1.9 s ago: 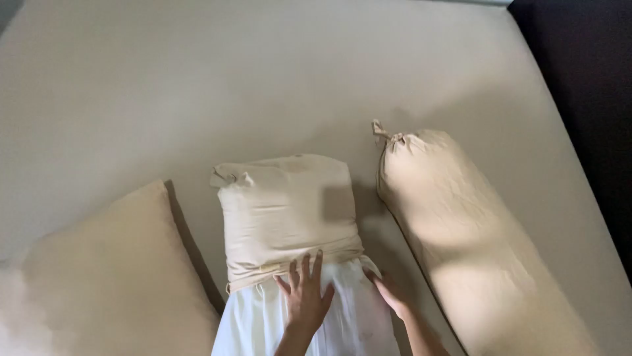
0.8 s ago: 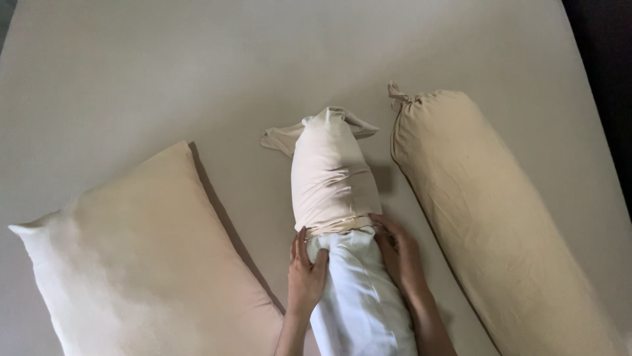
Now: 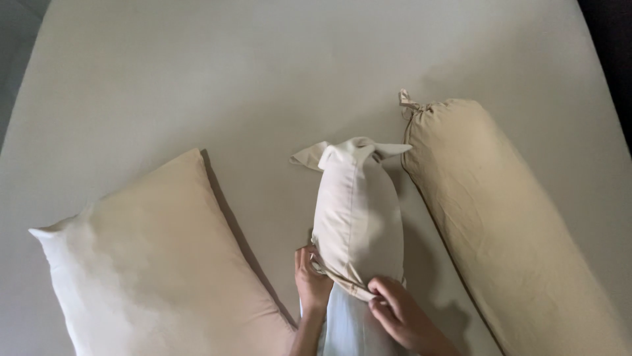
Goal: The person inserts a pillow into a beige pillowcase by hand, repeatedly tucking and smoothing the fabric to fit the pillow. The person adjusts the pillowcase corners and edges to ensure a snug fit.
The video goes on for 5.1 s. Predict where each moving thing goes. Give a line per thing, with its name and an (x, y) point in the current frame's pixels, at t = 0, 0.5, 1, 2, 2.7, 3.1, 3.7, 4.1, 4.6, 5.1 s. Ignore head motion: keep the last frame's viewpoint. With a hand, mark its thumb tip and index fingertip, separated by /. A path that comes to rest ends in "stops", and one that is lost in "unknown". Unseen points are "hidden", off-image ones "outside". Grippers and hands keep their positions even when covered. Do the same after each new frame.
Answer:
white pillow: (351, 321) (344, 329) (319, 300) (319, 307) (275, 315) (346, 322) (362, 333) (373, 330) (364, 337) (360, 351)
beige pillowcase: (357, 218) (353, 215) (338, 190) (352, 196) (358, 210) (387, 218) (383, 234) (389, 235) (383, 238) (392, 250)
left hand: (333, 268)/(319, 250) (335, 272)/(323, 249) (281, 247)/(282, 235) (342, 312)/(309, 244) (306, 260)/(318, 263) (349, 297)/(341, 283) (337, 329)/(313, 326) (335, 314)/(327, 312) (346, 348)/(335, 340) (336, 249)/(344, 255)
right hand: (371, 302)/(370, 300) (345, 313)/(341, 296) (365, 258)/(365, 239) (387, 266)/(385, 256) (371, 303)/(364, 311) (427, 302)/(428, 299) (381, 243)/(383, 240) (343, 298)/(340, 295) (347, 226)/(350, 227) (359, 238)/(360, 237)

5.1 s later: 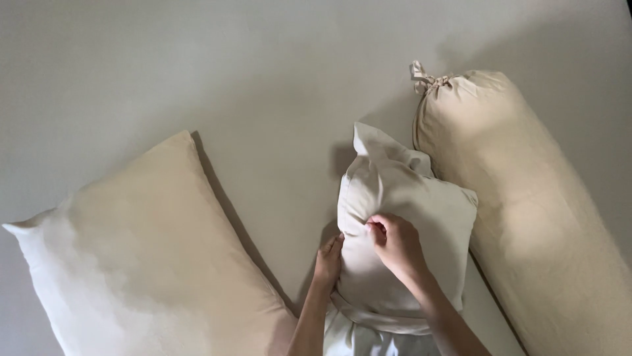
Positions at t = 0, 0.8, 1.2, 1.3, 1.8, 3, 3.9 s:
white pillow: (370, 342) (375, 350) (365, 354) (361, 354) outside outside (359, 336)
beige pillowcase: (403, 237) (406, 257) (423, 261) (425, 263) (396, 270) (382, 251) (362, 229)
left hand: (343, 237)/(351, 242) (357, 267)/(367, 277) (370, 257)/(384, 250) (371, 270)/(381, 255) (343, 282)/(347, 278) (329, 274)/(318, 261) (296, 270)/(298, 270)
right hand: (368, 227)/(369, 226) (366, 221)/(372, 217) (357, 262)/(357, 258) (351, 275)/(361, 274) (377, 249)/(380, 245) (362, 295)/(363, 296) (351, 250)/(337, 231)

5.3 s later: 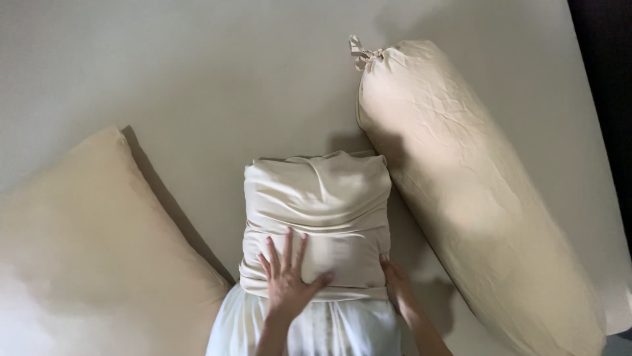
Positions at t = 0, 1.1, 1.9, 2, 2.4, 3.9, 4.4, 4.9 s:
white pillow: (316, 326) (335, 355) (319, 353) (319, 355) outside (296, 338) (312, 334) (284, 328)
beige pillowcase: (317, 225) (319, 248) (314, 237) (316, 239) (331, 257) (289, 216) (297, 206) (297, 192)
left hand: (334, 279)/(306, 234) (324, 331)/(314, 333) (309, 272)/(295, 263) (312, 247)/(292, 227) (318, 259)/(316, 255) (265, 286)/(249, 260) (309, 304)/(279, 269) (249, 265)/(249, 254)
right hand: (385, 260)/(370, 268) (353, 234)/(359, 196) (354, 200)/(349, 186) (351, 199)/(346, 187) (365, 255)/(362, 246) (280, 277)/(279, 267) (325, 267)/(319, 266) (294, 283)/(285, 267)

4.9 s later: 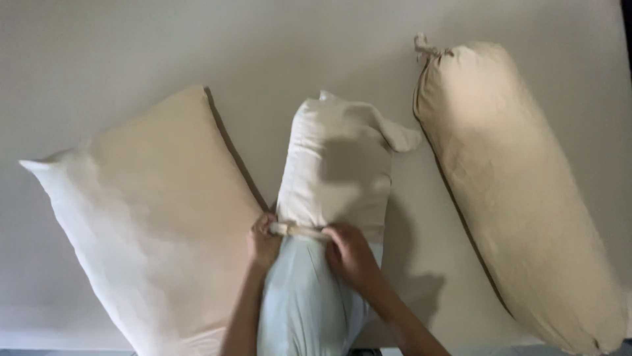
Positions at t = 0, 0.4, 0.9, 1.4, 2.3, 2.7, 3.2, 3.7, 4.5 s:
white pillow: (311, 292) (312, 274) (330, 297) (333, 264) (339, 298) (336, 302) (369, 301) (369, 317) (371, 316)
beige pillowcase: (336, 168) (331, 156) (321, 157) (304, 158) (325, 189) (348, 197) (358, 207) (357, 218) (376, 219)
left hand: (278, 235)/(279, 224) (306, 251)/(270, 217) (278, 252)/(271, 240) (270, 261)/(266, 248) (323, 258)/(326, 252) (334, 263)/(331, 257) (335, 276)/(325, 263) (357, 308)/(357, 303) (336, 195)/(359, 195)
right hand: (330, 248)/(324, 231) (371, 222)/(372, 212) (321, 247)/(320, 241) (367, 208)/(365, 193) (371, 258)/(375, 253) (383, 280)/(397, 284) (427, 241)/(429, 263) (330, 183)/(333, 174) (377, 200)/(388, 180)

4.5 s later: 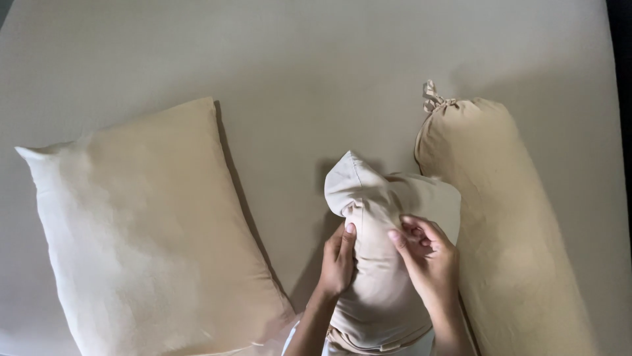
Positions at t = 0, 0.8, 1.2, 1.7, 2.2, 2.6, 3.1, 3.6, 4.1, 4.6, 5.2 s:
white pillow: (370, 353) (350, 351) (345, 349) (353, 350) (339, 355) (353, 338) (367, 339) (359, 349) (361, 337) (356, 344) (351, 334)
beige pillowcase: (385, 255) (380, 246) (377, 246) (369, 239) (367, 243) (367, 223) (375, 221) (369, 228) (368, 218) (373, 228) (361, 216)
left hand: (349, 226)/(369, 229) (349, 252)/(352, 257) (331, 274)/(332, 261) (329, 256)/(326, 254) (314, 283)/(310, 284) (328, 278)/(316, 270) (354, 300)/(345, 270) (335, 298)/(329, 268) (339, 290)/(333, 262) (335, 289)/(332, 268) (329, 293)/(324, 282)
right hand: (390, 237)/(402, 220) (366, 269)/(371, 254) (344, 293)/(341, 289) (353, 257)/(355, 255) (343, 313)/(341, 311) (345, 259)/(348, 242) (357, 240)/(363, 239) (329, 323)/(334, 315) (364, 218)/(365, 196) (362, 264)/(358, 262) (360, 220)/(362, 216)

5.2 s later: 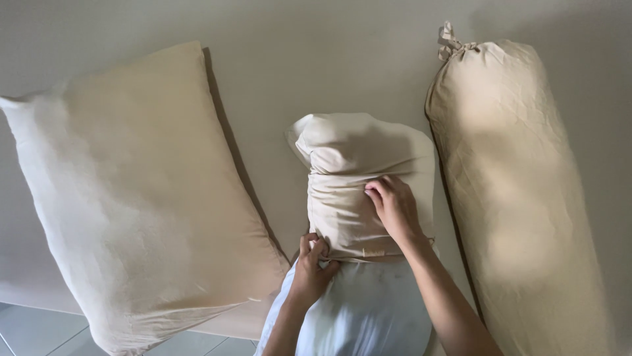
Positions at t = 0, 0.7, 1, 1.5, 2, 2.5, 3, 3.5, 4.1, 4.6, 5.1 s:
white pillow: (355, 307) (350, 299) (343, 295) (329, 316) (336, 299) (344, 331) (350, 335) (351, 353) outside outside outside
beige pillowcase: (368, 188) (347, 188) (336, 184) (330, 206) (325, 188) (345, 191) (344, 196) (342, 211) (338, 222) stops
left hand: (334, 266)/(329, 255) (288, 259)/(287, 251) (279, 253)/(273, 250) (375, 295)/(345, 248) (336, 253)/(331, 238) (324, 274)/(313, 268) (336, 285)/(323, 268) (342, 295)/(333, 303) (352, 323)/(353, 311) (349, 325)/(350, 323) (344, 317)/(339, 316)
right hand: (368, 192)/(370, 188) (369, 206)/(364, 194) (370, 185)/(371, 184) (357, 250)/(351, 248) (394, 251)/(389, 270) (337, 312)/(329, 319) (368, 255)/(368, 248) (380, 275)/(374, 266) (388, 229)/(386, 226) (358, 200)/(361, 199) (363, 245)/(363, 240)

